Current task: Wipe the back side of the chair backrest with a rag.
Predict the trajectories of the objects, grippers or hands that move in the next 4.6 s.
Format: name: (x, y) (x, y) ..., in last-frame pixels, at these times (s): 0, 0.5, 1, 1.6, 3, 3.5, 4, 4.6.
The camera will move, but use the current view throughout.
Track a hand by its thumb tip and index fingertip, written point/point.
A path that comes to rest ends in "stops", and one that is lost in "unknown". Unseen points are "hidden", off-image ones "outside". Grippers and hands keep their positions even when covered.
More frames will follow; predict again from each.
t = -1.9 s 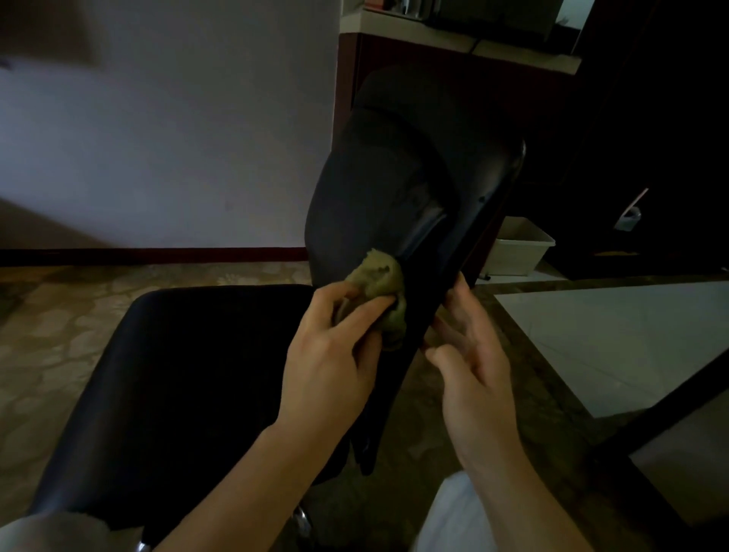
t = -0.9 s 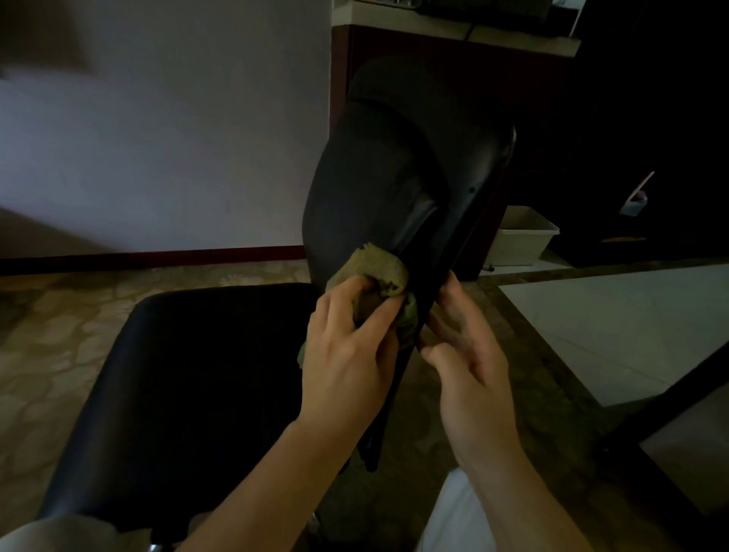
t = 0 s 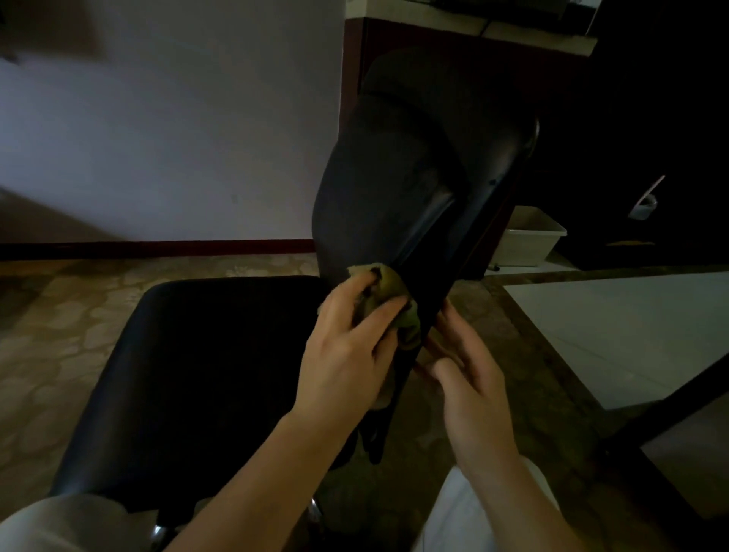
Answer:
green cleaning rag: (382, 303) (379, 310) (382, 296) (385, 308) (382, 355) (394, 339) (390, 359) (411, 335)
left hand: (390, 328)/(394, 298) (390, 336)/(395, 314) (386, 325)/(384, 300) (396, 318)/(402, 292) (381, 376)/(384, 352) (394, 351)/(396, 324) (390, 365)/(396, 344) (411, 351)/(409, 316)
right hand: (431, 354)/(436, 297) (428, 358)/(440, 299) (430, 354)/(437, 296) (428, 358)/(438, 298) (430, 367)/(418, 334) (407, 369)/(414, 342) (410, 370)/(419, 341) (413, 369)/(410, 346)

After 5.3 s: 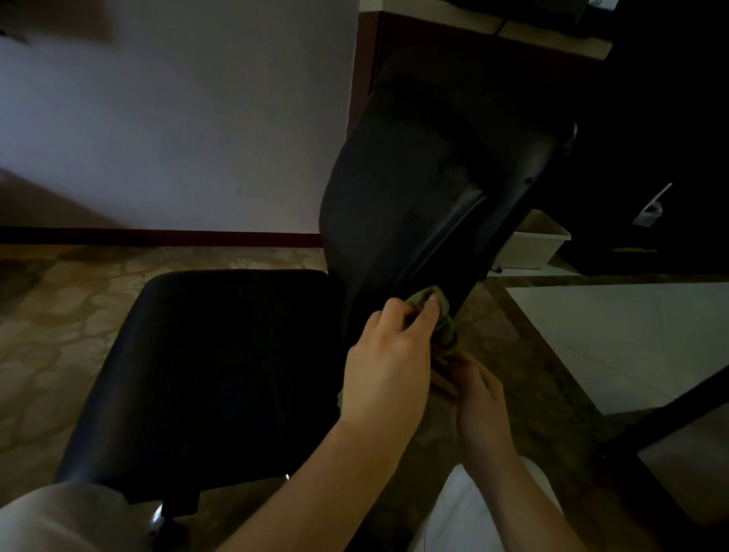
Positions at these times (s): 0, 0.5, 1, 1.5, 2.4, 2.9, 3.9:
green cleaning rag: (428, 323) (354, 369) (383, 364) (345, 382) (373, 385) (410, 361) (403, 374)
left hand: (429, 333)/(433, 294) (364, 394)/(378, 351) (395, 386)/(401, 344) (354, 407)/(375, 362) (389, 409)/(399, 364) (409, 390)/(413, 333) (400, 387)/(390, 345)
right hand: (454, 359)/(428, 343) (451, 350)/(433, 326) stops

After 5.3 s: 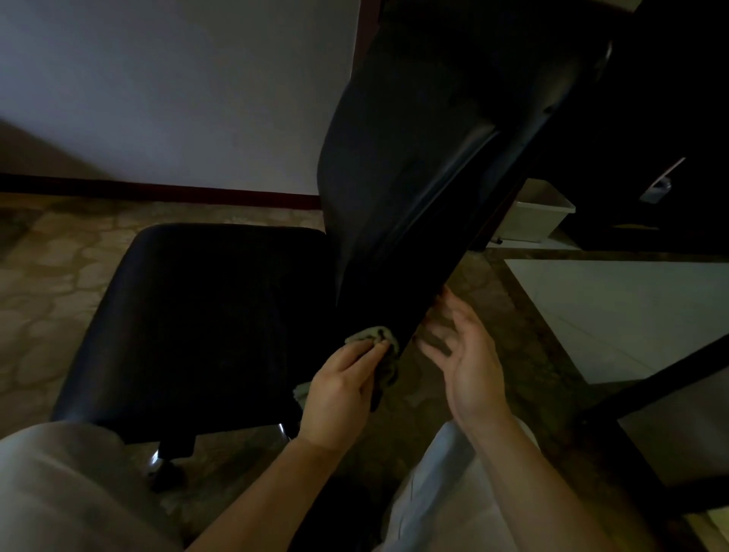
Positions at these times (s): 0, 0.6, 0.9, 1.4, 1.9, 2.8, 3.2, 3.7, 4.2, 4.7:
green cleaning rag: (364, 357) (395, 330) (374, 350) (369, 333) (339, 369) (362, 368) (383, 341) (339, 379) (385, 344) (340, 388)
left hand: (370, 369)/(379, 341) (393, 351)/(393, 310) (377, 370)/(392, 338) (372, 359)/(385, 324) (349, 391)/(366, 359) (366, 376)/(376, 350) (386, 362)/(392, 324) (344, 393)/(361, 365) (383, 362)/(384, 323) (355, 396)/(368, 367)
right hand: (454, 311)/(432, 284) (437, 331)/(415, 313) (437, 332)/(416, 317) (430, 328)/(412, 318) (418, 333)/(416, 317) (421, 297)/(454, 254) (414, 314)/(436, 277) (422, 312)/(437, 280) (411, 326)/(429, 293) (412, 323)/(427, 292)

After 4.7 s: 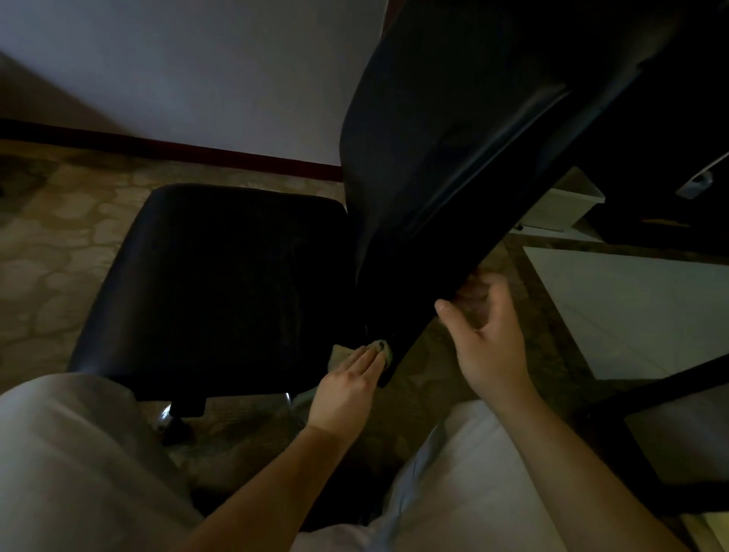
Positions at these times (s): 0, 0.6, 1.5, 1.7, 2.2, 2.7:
green cleaning rag: (353, 364) (379, 352) (382, 357) (363, 365) (228, 353) (178, 278)
left hand: (368, 374)/(383, 345) (385, 387)/(392, 344) (375, 370)/(386, 339) (361, 372)/(381, 350) (260, 347)/(288, 331) (234, 278)/(250, 256)
right hand: (438, 305)/(459, 274) (422, 333)/(440, 299) (416, 330)/(442, 296) (414, 331)/(437, 300) (360, 384)/(368, 400) (259, 293)/(267, 303)

